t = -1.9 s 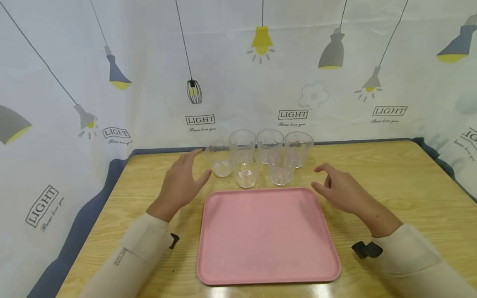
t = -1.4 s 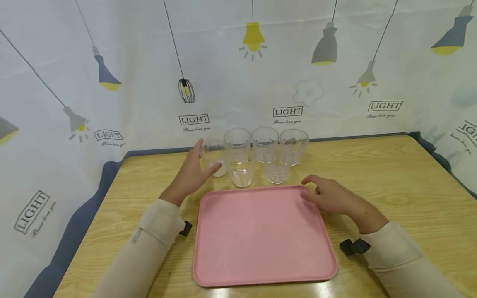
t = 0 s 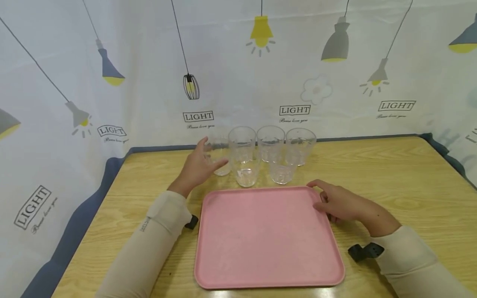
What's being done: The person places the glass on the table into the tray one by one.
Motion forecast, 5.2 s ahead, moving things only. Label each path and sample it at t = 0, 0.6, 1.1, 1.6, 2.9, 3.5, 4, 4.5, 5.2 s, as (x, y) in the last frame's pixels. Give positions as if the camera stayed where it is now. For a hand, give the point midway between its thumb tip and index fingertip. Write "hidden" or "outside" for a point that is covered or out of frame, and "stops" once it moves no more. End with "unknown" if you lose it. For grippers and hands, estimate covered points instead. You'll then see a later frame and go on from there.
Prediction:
clear glass: (218, 156) (210, 157) (207, 173) (211, 187) (220, 193) (221, 199) stops
left hand: (219, 148) (210, 150) (209, 165) (215, 179) (222, 185) (233, 157) (241, 153) (245, 154) unknown

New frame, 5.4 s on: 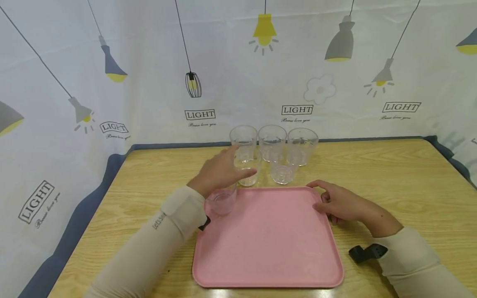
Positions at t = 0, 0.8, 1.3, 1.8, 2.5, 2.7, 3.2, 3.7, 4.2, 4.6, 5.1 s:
clear glass: (247, 167) (247, 167) (248, 167) (247, 165) (244, 159) (246, 157) (245, 161) (245, 178) (243, 197) (234, 212) (226, 221)
left hand: (248, 156) (248, 156) (248, 157) (248, 156) (247, 151) (247, 148) (248, 154) (247, 175) (245, 194) (239, 208) (233, 215)

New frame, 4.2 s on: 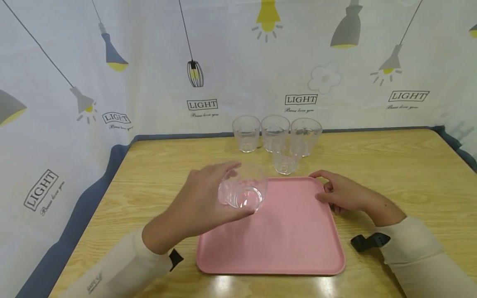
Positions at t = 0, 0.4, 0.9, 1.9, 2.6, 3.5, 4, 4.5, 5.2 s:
clear glass: (245, 188) (236, 203) (229, 212) (224, 221) stops
left hand: (248, 185) (241, 199) (236, 205) (228, 212) (226, 212) (221, 194) (223, 179) (230, 166) (239, 149)

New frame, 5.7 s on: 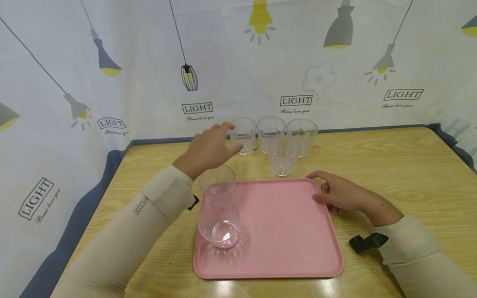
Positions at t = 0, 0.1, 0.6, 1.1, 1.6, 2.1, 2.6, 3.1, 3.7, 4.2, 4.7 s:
clear glass: (243, 136) (243, 136) (243, 136) (244, 136) (244, 136) (244, 136) (244, 137) (243, 139) (245, 134) (245, 140) (252, 157)
left hand: (239, 137) (243, 134) (243, 128) (246, 123) (246, 132) (245, 138) (244, 139) (244, 139) (245, 136) (243, 136) (250, 151)

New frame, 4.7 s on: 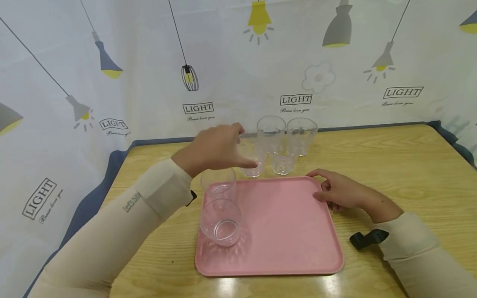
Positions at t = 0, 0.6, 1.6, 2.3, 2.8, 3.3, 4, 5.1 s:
clear glass: (252, 156) (258, 176) (258, 184) stops
left hand: (251, 149) (256, 170) (256, 178) (229, 152) (205, 158) (193, 160) (207, 181) (215, 186)

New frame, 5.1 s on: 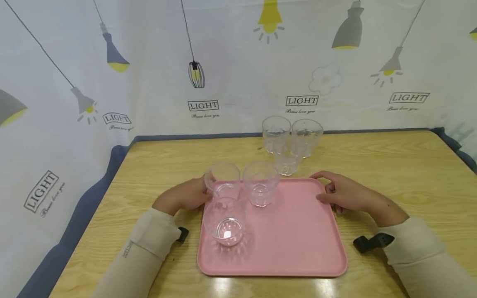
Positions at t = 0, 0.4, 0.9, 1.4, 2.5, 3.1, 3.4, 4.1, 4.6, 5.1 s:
right hand: (309, 186) (309, 186) (308, 186) (311, 180) (300, 145) (294, 149) stops

